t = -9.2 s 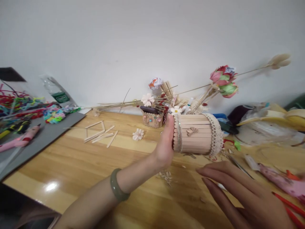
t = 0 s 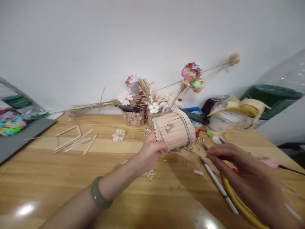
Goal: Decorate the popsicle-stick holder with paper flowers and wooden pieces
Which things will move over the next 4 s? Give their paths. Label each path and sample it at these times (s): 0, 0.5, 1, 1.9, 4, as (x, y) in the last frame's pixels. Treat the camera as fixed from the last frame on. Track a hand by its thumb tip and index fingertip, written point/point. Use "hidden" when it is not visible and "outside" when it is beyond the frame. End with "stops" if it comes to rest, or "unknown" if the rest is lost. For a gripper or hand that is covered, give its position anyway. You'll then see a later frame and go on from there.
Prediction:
right hand: (209, 156)/(207, 156) outside unknown

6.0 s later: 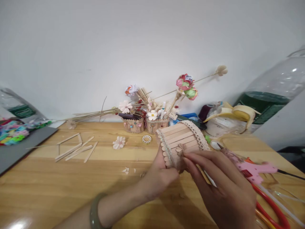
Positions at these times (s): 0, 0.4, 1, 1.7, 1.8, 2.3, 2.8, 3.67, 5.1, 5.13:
lace-trimmed popsicle-stick holder: (182, 144) (183, 146) (184, 147) (184, 147) (183, 147) (184, 145) (185, 148) (165, 130) (161, 128) (161, 128)
left hand: (184, 176)/(187, 138) (187, 178)/(186, 134) (187, 179)/(188, 135) (186, 178)/(193, 135) (186, 178)/(192, 134) (185, 179)/(184, 132) (187, 183)/(191, 135) (158, 146)/(160, 127) (157, 144)/(156, 126) (157, 143)/(157, 126)
right hand: (191, 159)/(187, 156) (192, 159)/(188, 159) (193, 159)/(187, 160) (192, 160)/(187, 161) (192, 160)/(187, 160) (196, 163)/(187, 157) (193, 164)/(187, 159) (166, 178)/(160, 182) (151, 166)/(150, 172) (151, 166)/(150, 171)

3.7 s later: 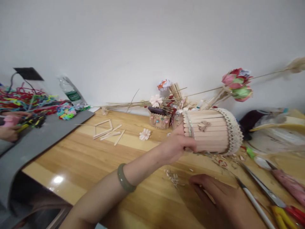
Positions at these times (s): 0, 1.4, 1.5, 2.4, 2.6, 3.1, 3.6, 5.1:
lace-trimmed popsicle-stick holder: (211, 131) (207, 129) (208, 129) (221, 135) (223, 137) (224, 136) (228, 137) (232, 140)
small wooden petal piece: hidden hidden hidden hidden (234, 145) (227, 143) (228, 146) (230, 148)
left hand: (200, 147)/(203, 127) (200, 144)/(200, 125) (200, 144)/(200, 126) (213, 162)/(221, 132) (218, 168)/(230, 131) (219, 169)/(226, 126) (223, 173)/(232, 127) (231, 177)/(244, 128)
right hand: (200, 183)/(192, 186) (177, 165)/(175, 171) (177, 165)/(175, 171) unknown

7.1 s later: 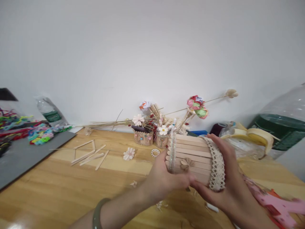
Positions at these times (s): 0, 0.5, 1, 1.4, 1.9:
left hand: (197, 182)/(188, 154) (196, 173)/(190, 154) (182, 161)/(191, 155) (171, 143)/(170, 142) (194, 169)/(193, 160)
right hand: (191, 171)/(210, 135) (192, 171)/(212, 137) (193, 172)/(209, 139) (191, 169)/(207, 141) (203, 163)/(209, 143)

